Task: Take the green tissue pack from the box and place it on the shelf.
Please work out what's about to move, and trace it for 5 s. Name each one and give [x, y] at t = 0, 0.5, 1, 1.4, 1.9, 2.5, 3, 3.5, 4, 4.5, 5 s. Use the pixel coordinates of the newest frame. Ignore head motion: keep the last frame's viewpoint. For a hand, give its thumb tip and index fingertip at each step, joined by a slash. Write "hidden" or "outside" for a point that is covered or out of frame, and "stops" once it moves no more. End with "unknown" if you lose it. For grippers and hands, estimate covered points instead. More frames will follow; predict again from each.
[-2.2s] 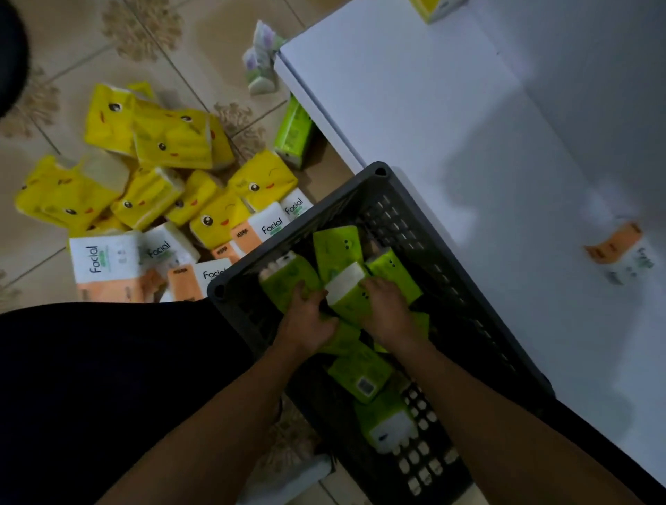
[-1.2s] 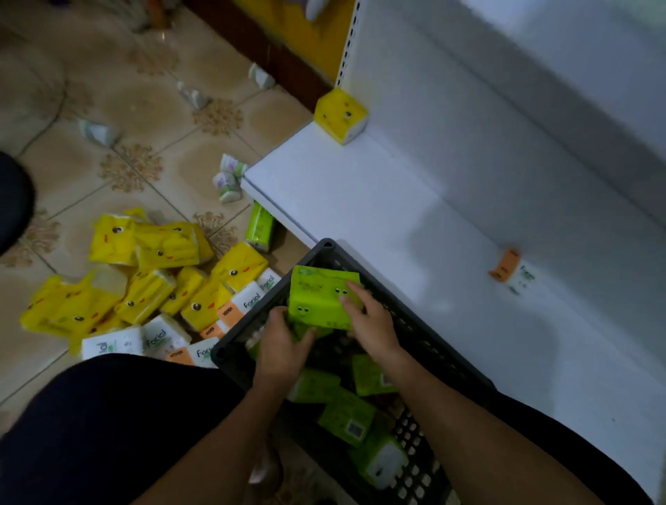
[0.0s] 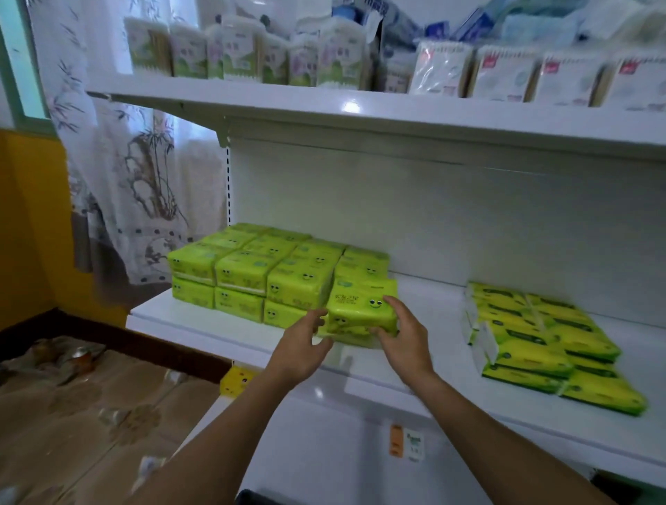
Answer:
green tissue pack: outside outside outside outside outside outside outside outside [203, 303] [260, 232] [251, 218]
left hand: [332, 334]/[326, 306] [300, 348]/[301, 328] [272, 393]/[281, 376] outside outside outside outside outside [164, 323]/[164, 295] [209, 272]/[208, 262] [217, 275]/[217, 256]
right hand: [373, 330]/[382, 297] [358, 318]/[379, 290] [337, 368]/[346, 350] outside/[293, 494] outside outside outside outside/[230, 504] [211, 323]/[224, 289] [270, 239]/[276, 224] [261, 226]/[267, 216]

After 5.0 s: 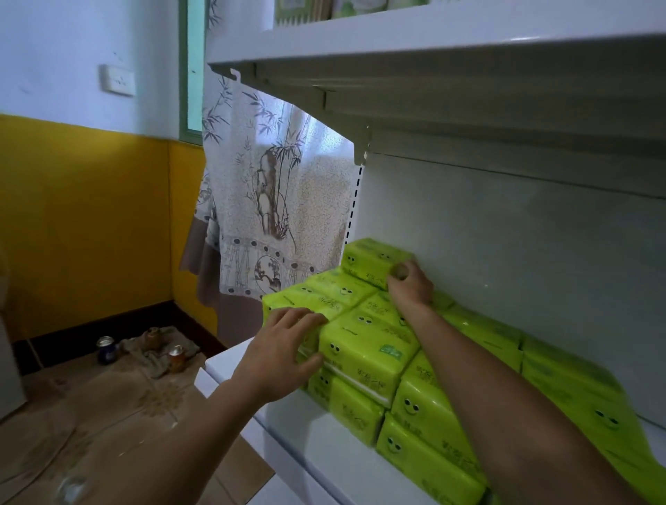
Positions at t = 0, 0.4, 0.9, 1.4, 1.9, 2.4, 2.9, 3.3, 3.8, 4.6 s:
green tissue pack: outside outside outside outside outside outside outside [326, 369] [363, 298] [343, 274]
left hand: [322, 354]/[326, 316] [317, 364]/[322, 326] outside outside outside outside outside [212, 377]/[265, 373] [308, 416]/[310, 393] [304, 420]/[299, 393]
right hand: [391, 278]/[399, 264] [392, 285]/[389, 271] outside/[316, 457] outside outside outside outside [336, 430]/[377, 343] [371, 318]/[391, 289] [373, 304]/[379, 265]

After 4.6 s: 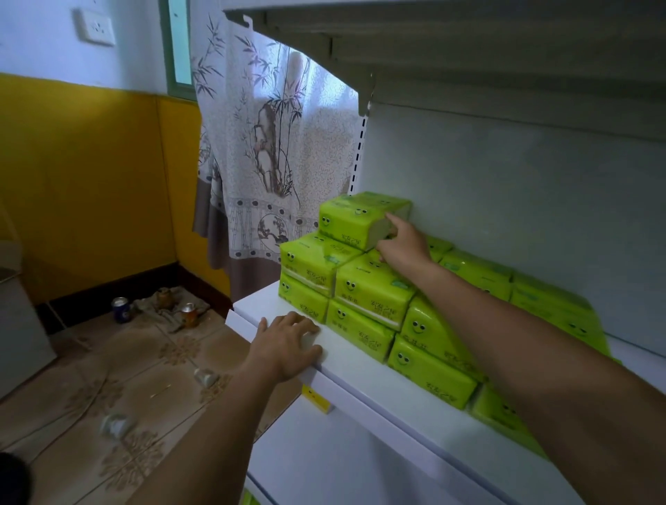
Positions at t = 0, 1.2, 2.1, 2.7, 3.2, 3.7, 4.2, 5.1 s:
green tissue pack: outside outside outside outside outside [262, 442] [319, 283] [321, 234]
left hand: [326, 344]/[318, 325] outside outside outside outside outside/[210, 376] [310, 297]/[272, 252] [315, 341]/[317, 345]
right hand: [382, 246]/[385, 213] outside outside outside outside outside/[281, 425] [353, 296]/[360, 262] [329, 251]/[348, 227]

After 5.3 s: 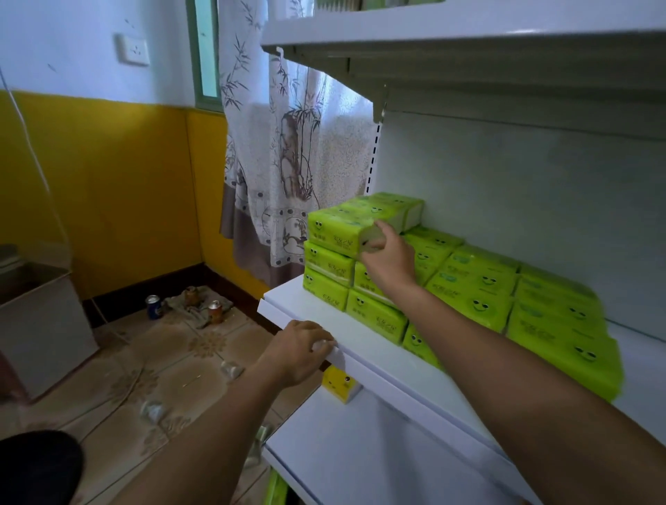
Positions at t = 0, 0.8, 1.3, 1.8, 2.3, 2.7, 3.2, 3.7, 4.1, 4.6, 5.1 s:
green tissue pack: outside outside outside outside outside outside [386, 343] [447, 254] [444, 235] [439, 225] [439, 224]
left hand: [331, 336]/[333, 340] outside outside outside outside outside [353, 409]/[360, 335] [391, 333]/[397, 306] [381, 339]/[381, 336] [383, 357]/[379, 339] outside/[303, 498]
right hand: [365, 254]/[373, 220] outside outside outside outside outside [422, 407]/[430, 344] [475, 268]/[486, 250] [467, 246]/[475, 236] [467, 246]/[472, 227] [366, 442]/[365, 409]

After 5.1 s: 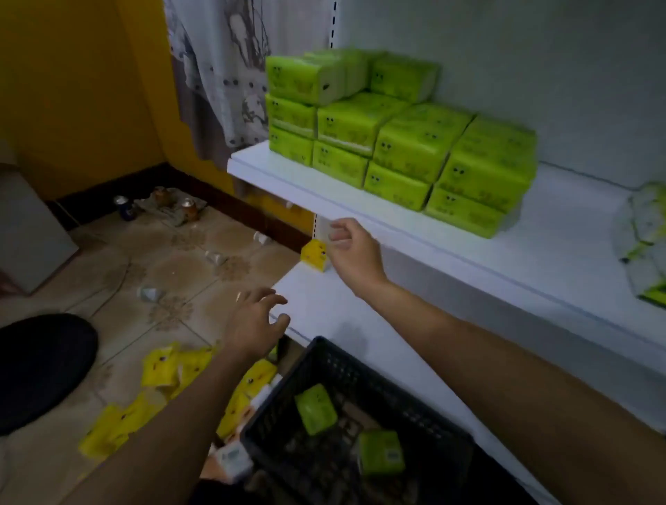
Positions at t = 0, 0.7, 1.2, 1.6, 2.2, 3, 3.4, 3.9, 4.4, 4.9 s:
green tissue pack: [316, 408] [316, 408] [314, 415] [319, 420] [336, 403] [365, 225] [414, 102] [407, 86] [386, 66] [395, 58]
left hand: [288, 310]/[284, 299] [316, 425]/[307, 420] [321, 442]/[310, 434] [318, 442]/[299, 442] [338, 428]/[323, 406] [321, 239]/[324, 200] [367, 115]/[359, 77] [352, 173]/[352, 180] [349, 181]/[348, 195] [340, 202]/[341, 199]
right hand: [330, 245]/[329, 224] [335, 429]/[340, 416] [329, 411]/[334, 398] [335, 424]/[326, 401] [336, 419]/[345, 389] [392, 263]/[406, 210] [432, 136]/[454, 101] [423, 97]/[436, 79] [404, 90]/[421, 58] [418, 134]/[430, 88]

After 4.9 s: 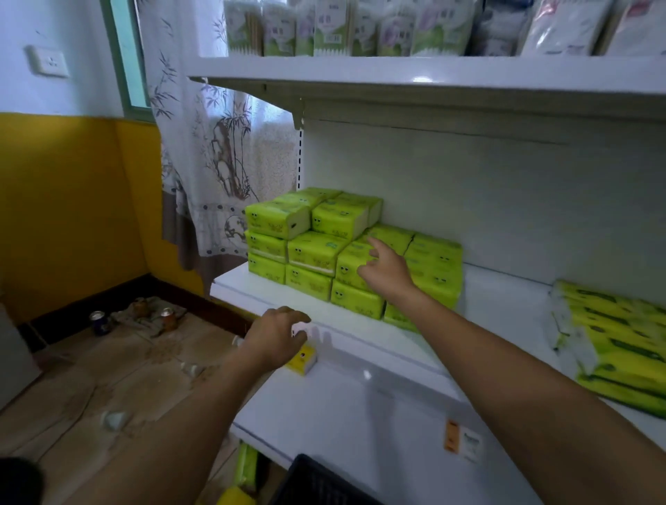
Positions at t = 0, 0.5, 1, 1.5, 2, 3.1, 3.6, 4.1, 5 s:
green tissue pack: outside outside outside outside outside [332, 266] [328, 230] [321, 225] hidden
left hand: [306, 328]/[309, 320] outside outside outside outside [321, 286]/[305, 246] [302, 262]/[303, 247] [295, 270]/[297, 253] outside
right hand: [363, 269]/[368, 234] [364, 501]/[369, 465] outside outside outside [340, 293]/[354, 248] [335, 242]/[351, 214] [340, 253]/[354, 214] outside

